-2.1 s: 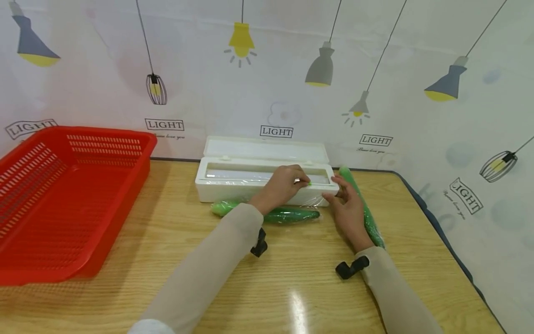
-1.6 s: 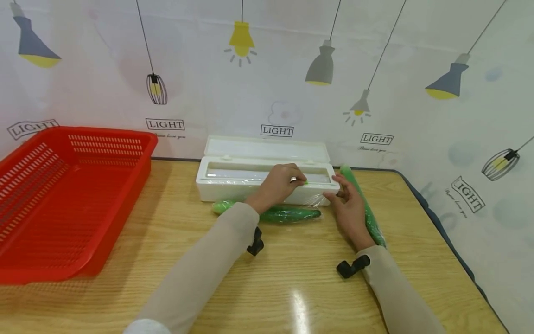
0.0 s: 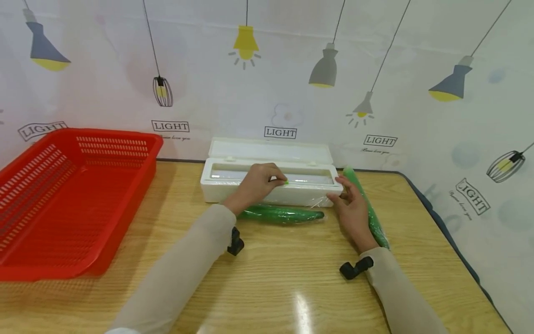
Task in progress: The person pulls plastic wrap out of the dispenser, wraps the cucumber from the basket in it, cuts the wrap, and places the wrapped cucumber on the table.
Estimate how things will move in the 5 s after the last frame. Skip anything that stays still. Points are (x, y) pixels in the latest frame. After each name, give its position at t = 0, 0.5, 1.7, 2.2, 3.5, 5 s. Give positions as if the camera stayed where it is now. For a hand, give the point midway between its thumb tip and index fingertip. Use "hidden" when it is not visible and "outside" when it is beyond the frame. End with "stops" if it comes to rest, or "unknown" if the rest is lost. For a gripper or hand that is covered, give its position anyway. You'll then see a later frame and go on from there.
small green slide cutter: (286, 182) (282, 182) (263, 180) (256, 180) (240, 180) (224, 178)
left hand: (286, 181) (283, 182) (265, 181) (258, 180) (242, 180) (226, 178)

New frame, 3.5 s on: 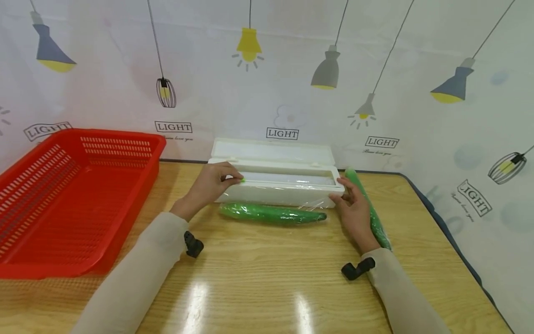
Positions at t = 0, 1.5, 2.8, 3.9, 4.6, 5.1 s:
small green slide cutter: (242, 180) (227, 178) (219, 178) (218, 178) (212, 176) (209, 177)
left hand: (244, 180) (228, 179) (221, 178) (219, 177) (214, 176) (214, 191)

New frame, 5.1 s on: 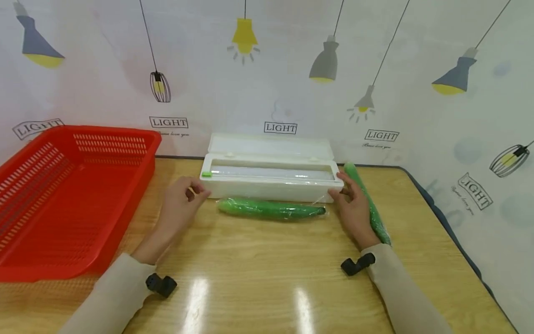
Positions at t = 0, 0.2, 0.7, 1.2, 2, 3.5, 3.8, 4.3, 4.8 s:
plastic-wrapped green cucumber: (271, 209) (271, 209) (271, 209) (271, 207) (270, 228) stops
left hand: (211, 189) (220, 206) (220, 206) (224, 206) (222, 224) (223, 227) (223, 227) (219, 226) (221, 220)
right hand: (332, 181) (332, 181) (336, 185) (333, 189) (330, 202) (318, 225) (318, 225) (319, 231) (319, 233)

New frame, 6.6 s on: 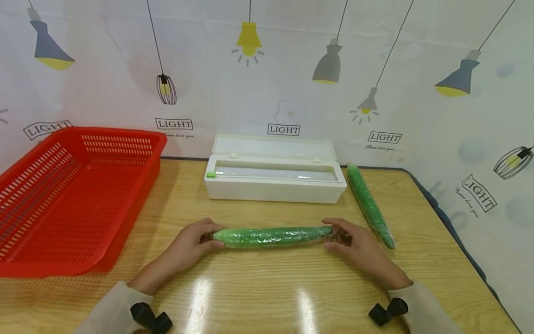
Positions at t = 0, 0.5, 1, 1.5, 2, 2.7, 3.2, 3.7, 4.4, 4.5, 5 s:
left hand: (230, 233) (230, 229) (227, 227) (229, 226) (231, 231) (228, 221) (231, 225) (224, 230) (228, 221) (227, 222) (223, 220)

